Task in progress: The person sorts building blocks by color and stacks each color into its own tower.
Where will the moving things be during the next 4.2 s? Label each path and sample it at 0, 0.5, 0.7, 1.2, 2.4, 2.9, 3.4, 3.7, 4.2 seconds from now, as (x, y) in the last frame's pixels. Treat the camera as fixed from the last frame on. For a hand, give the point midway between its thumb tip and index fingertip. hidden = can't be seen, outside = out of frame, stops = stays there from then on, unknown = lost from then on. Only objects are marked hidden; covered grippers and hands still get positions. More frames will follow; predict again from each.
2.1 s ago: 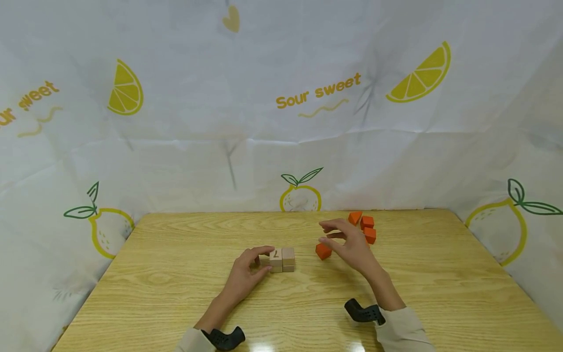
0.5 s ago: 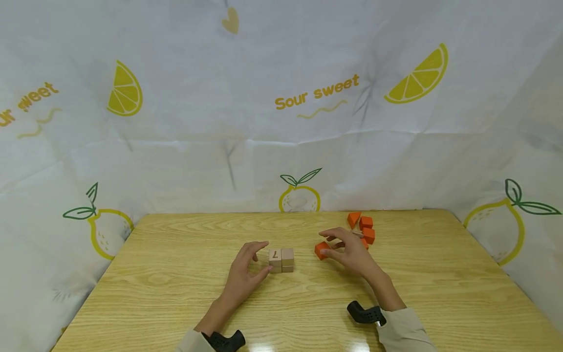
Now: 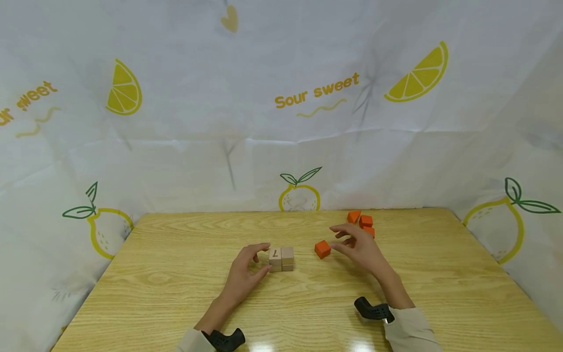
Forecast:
wooden triangular block: (356, 231) (356, 231) (356, 231) (355, 232) (352, 234) (353, 232) (347, 226) (335, 222) (307, 233)
right hand: (339, 239) (360, 231) (361, 231) (361, 230) (355, 235) (359, 237) (354, 226) (339, 225) (312, 236)

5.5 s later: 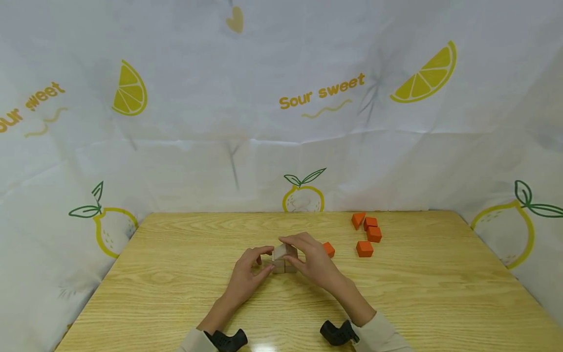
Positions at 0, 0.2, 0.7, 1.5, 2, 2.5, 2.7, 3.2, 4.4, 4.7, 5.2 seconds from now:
orange cube: (328, 249) (328, 249) (328, 249) (328, 249) (328, 249) (328, 249) (328, 249) (327, 251) (330, 257) (336, 264) (334, 267)
left hand: (280, 260) (280, 260) (280, 260) (270, 262) (293, 285) (331, 278) (335, 271) (332, 260) (333, 260) (338, 266) (336, 271)
right hand: (289, 252) (288, 252) (287, 253) (315, 246) (345, 253) (343, 253) (344, 252) (341, 251) (340, 258) (346, 265) (344, 269)

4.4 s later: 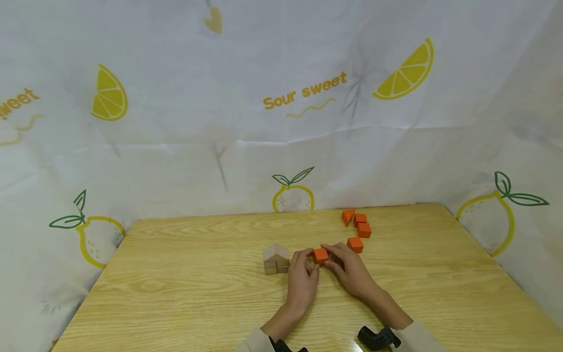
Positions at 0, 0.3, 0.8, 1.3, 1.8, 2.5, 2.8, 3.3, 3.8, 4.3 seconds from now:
right hand: (330, 256) (336, 262) (335, 266) (333, 264) (333, 265) (360, 243) (364, 243) (363, 245) stops

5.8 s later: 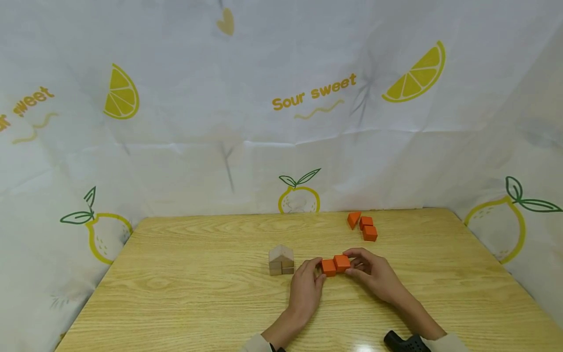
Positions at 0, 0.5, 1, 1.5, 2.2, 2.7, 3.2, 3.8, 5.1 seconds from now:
right hand: (353, 263) (352, 266) (351, 266) (351, 267) (350, 263) (370, 244) (378, 239) stops

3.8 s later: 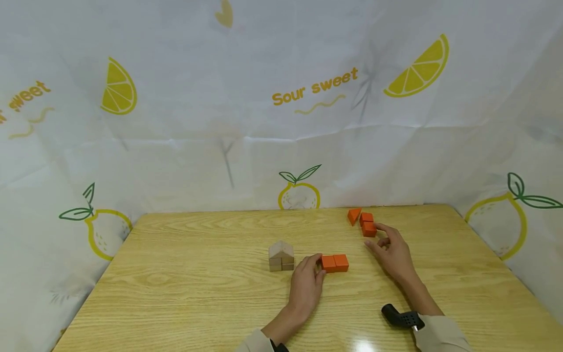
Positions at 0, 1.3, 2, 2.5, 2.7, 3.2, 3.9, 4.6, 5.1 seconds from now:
orange cube: (369, 230) (369, 233) (368, 234) (369, 232) (369, 232) (356, 238) (335, 255) (330, 257) (330, 258)
right hand: (377, 234) (377, 234) (377, 235) (378, 234) (377, 234) (365, 239) (344, 254) (341, 258) (340, 259)

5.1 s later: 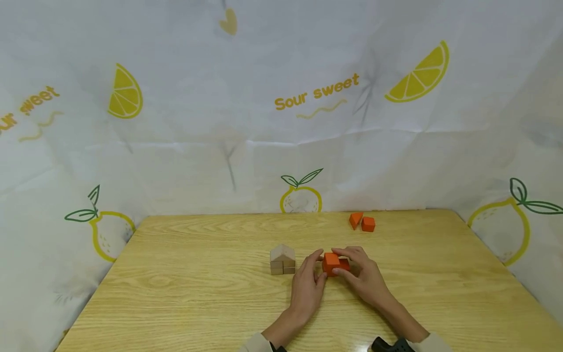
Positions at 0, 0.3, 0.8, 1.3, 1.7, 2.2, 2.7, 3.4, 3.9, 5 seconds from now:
right hand: (341, 262) (341, 262) (341, 263) (341, 262) (341, 262) (341, 262) (341, 262) (363, 239) (378, 228) (373, 231)

